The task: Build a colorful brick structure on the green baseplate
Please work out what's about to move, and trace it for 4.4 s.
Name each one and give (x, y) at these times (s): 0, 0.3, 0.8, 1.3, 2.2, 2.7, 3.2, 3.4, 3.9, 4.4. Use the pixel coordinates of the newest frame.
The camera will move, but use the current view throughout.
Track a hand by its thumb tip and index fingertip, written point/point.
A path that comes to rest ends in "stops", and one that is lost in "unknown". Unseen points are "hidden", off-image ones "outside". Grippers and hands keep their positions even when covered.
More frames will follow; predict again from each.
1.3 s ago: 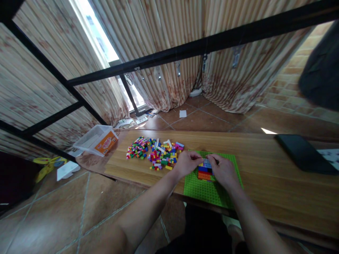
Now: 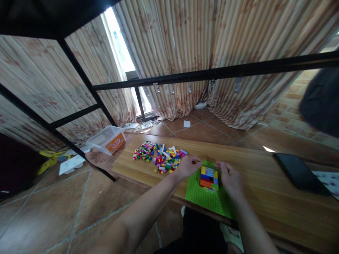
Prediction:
dark green brick: hidden hidden hidden hidden (173, 158) (208, 168) (210, 172) stops
left hand: (201, 164)/(204, 165) (182, 171)/(184, 172) (167, 174)/(171, 172) (164, 165)/(167, 162) (174, 160)/(176, 159) (207, 166)/(208, 172) (198, 164)/(201, 164) (203, 168)/(203, 167) (206, 170)/(204, 167) (206, 171)/(204, 168)
right hand: (222, 163)/(215, 164) (231, 161)/(224, 162) (223, 164)/(220, 167) (221, 165)/(220, 167) (223, 163)/(220, 165) (211, 173)/(208, 165) (214, 173)/(211, 172) (212, 174)/(209, 174) (210, 173)/(209, 173) (213, 171)/(213, 171)

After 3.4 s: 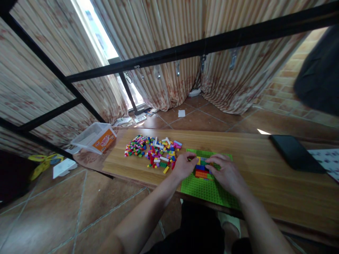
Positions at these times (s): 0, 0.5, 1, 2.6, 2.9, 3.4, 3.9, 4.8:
dark green brick: hidden hidden hidden hidden hidden hidden (201, 164) (212, 162)
left hand: (197, 159)/(198, 157) (201, 161)/(198, 158) (200, 161)/(199, 158) (166, 172)/(167, 172) (165, 171)/(169, 167) (167, 169)/(169, 166) (202, 168)/(200, 164) (196, 160)/(196, 156)

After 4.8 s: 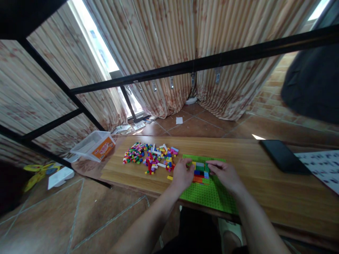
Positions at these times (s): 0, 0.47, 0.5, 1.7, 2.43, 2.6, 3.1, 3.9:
left hand: (192, 166)/(192, 162) (193, 167)/(194, 163) (193, 167)/(194, 163) (187, 167)/(189, 163) (194, 163)/(199, 166) (194, 162)/(199, 166) (158, 171)/(159, 164) (173, 171)/(162, 161)
right hand: (206, 165)/(204, 163) (205, 164)/(203, 164) (205, 164)/(203, 164) (214, 160)/(208, 163) (204, 166)/(202, 165) (205, 165)/(204, 164) (213, 161)/(213, 162) (211, 164)/(211, 164)

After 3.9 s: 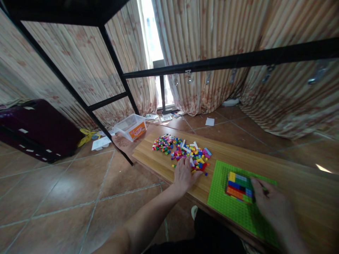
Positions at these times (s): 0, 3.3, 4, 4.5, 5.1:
left hand: (201, 172)/(191, 158) (179, 163)/(176, 170) (195, 173)/(196, 163) (187, 171)/(189, 159) (180, 166)/(174, 152)

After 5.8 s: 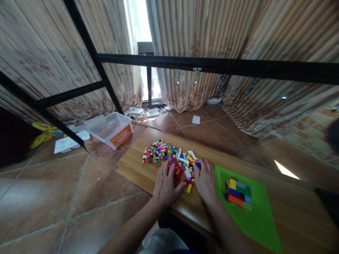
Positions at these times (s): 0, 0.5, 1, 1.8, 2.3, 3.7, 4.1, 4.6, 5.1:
long white brick: (193, 155) (193, 155) (189, 154) (195, 168) (231, 217) (250, 199) (249, 199) (250, 199) (248, 196)
left hand: (184, 184)/(175, 165) (188, 195)/(177, 167) (189, 202)/(180, 168) (184, 191)/(179, 170) (184, 188)/(182, 173) (238, 208)/(251, 200) (237, 206)/(249, 199) stops
right hand: (196, 166)/(199, 160) (195, 161)/(197, 156) (190, 154)/(189, 154) (198, 166)/(193, 165) (237, 224)/(228, 212) (251, 208)/(246, 201) (250, 208)/(243, 201) (250, 210)/(243, 201) (248, 210)/(242, 201)

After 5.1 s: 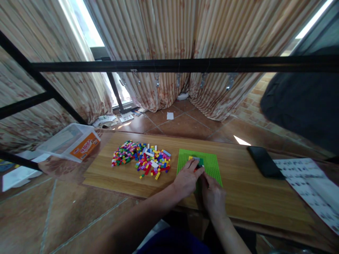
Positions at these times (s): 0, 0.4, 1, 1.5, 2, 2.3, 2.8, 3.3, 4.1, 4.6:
left hand: (197, 178)/(204, 169) (195, 177)/(204, 167) (177, 189)/(182, 179) (196, 180)/(201, 172) (197, 180)/(201, 171) (193, 184)/(200, 172) (185, 175)/(191, 163) (188, 177)/(195, 165) stops
right hand: (202, 178)/(201, 173) (204, 180)/(203, 173) (202, 178)/(206, 173) (204, 173)/(205, 170) (204, 171)/(204, 169) (212, 169)/(211, 165) (203, 167)/(201, 167) (204, 165)/(203, 164) (201, 163)/(201, 165) (203, 162)/(202, 167)

